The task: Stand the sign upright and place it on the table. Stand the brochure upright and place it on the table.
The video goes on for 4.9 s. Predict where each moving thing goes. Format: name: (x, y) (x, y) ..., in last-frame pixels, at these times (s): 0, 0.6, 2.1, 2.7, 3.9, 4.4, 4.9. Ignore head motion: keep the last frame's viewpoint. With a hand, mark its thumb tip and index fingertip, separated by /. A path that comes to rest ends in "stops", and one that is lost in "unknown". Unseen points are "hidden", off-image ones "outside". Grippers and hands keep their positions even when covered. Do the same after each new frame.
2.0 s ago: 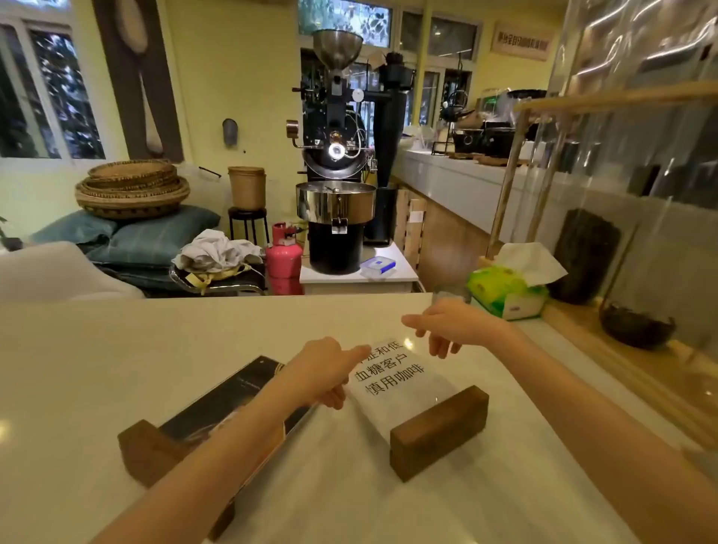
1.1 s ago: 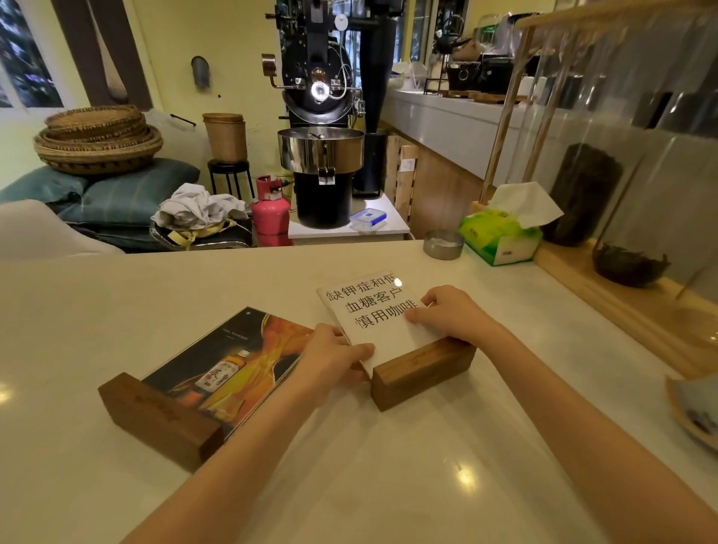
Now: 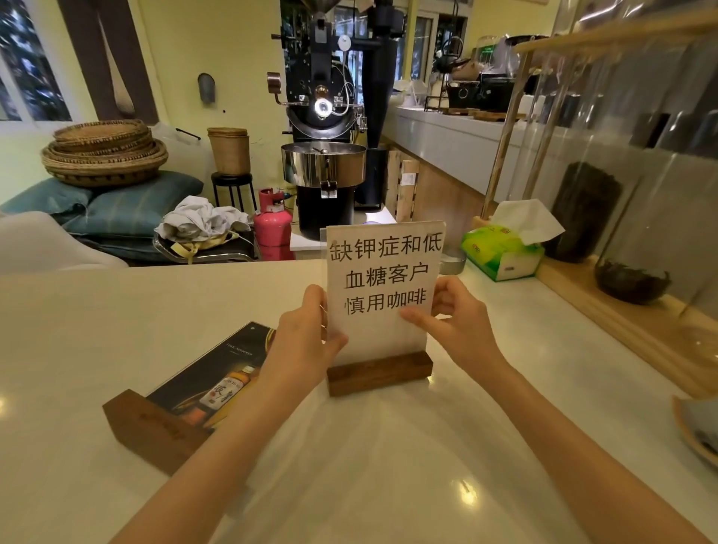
white sign with Chinese text on wooden base: (381, 303) (385, 310) (378, 310) (378, 310) (378, 310) (391, 305) (431, 306)
black and orange brochure on wooden base: (215, 390) (215, 390) (228, 380) (235, 327) (238, 334) (239, 331) (288, 313)
left hand: (348, 329)/(333, 305) (351, 333)/(339, 303) (192, 373)/(198, 356) (202, 332)/(198, 301) (241, 367)/(193, 277) (252, 385)/(184, 286) (296, 363)/(241, 271)
right hand: (402, 307)/(421, 289) (410, 304)/(450, 258) (247, 399)/(271, 376) (259, 361)/(280, 323) (374, 351)/(377, 342) (413, 344)/(409, 309) (455, 347)/(445, 310)

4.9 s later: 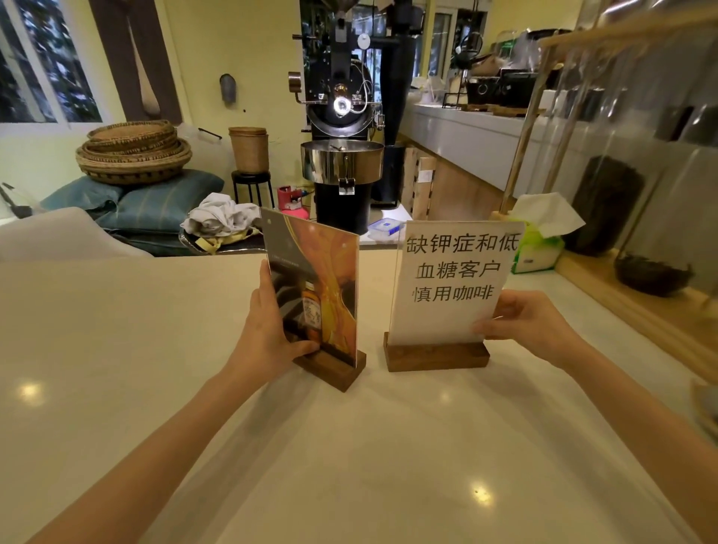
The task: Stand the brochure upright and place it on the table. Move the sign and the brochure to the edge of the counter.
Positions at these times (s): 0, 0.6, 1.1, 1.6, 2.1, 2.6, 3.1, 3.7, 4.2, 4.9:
white sign with Chinese text on wooden base: (452, 292) (545, 291) (633, 294) (678, 297) (696, 296) stops
black and orange brochure on wooden base: (317, 296) (428, 275) (491, 263) (543, 255) (571, 254) (570, 254) (573, 251) (590, 245) (605, 242) (611, 242)
left hand: (325, 341)/(275, 256) (430, 316)/(396, 237) (486, 306)/(458, 227) (533, 291)/(507, 216) (555, 292)/(535, 217) (561, 295)/(538, 256) (564, 313)/(548, 299) (577, 305)/(566, 288) (589, 303)/(578, 286) (597, 308)/(583, 292)
right hand: (474, 331)/(465, 296) (567, 327)/(562, 302) (650, 338)/(655, 319) (691, 347)/(703, 334) (711, 341)/outside outside (609, 208)/(621, 220) (626, 207)/(625, 219) (635, 197)/(655, 210) (641, 200)/(657, 207)

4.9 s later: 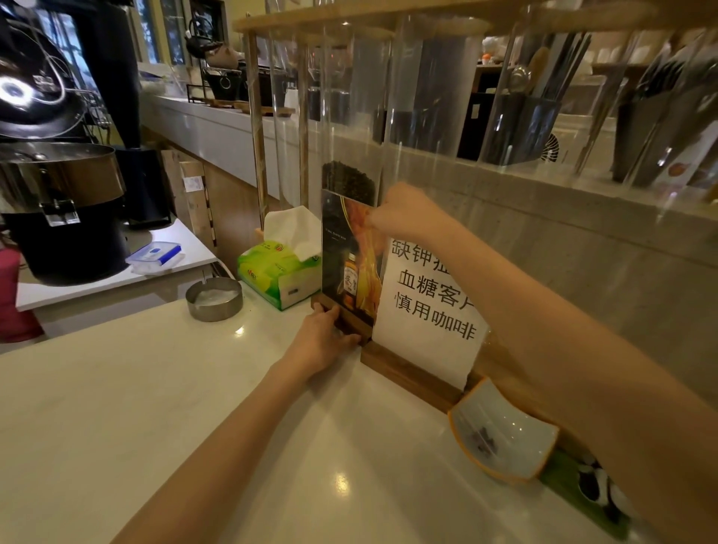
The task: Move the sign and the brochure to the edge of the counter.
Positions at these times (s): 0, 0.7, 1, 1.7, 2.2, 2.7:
left hand: (363, 334)/(350, 316) (396, 371)/(392, 340) (421, 390)/(408, 359) (425, 390)/(415, 363) (422, 388)/(413, 357) (421, 386)/(411, 357)
right hand: (365, 217)/(378, 226) (420, 233)/(422, 232) (431, 246)/(427, 240) (435, 240)/(434, 236) (434, 238)/(432, 234) (433, 240)/(433, 220)

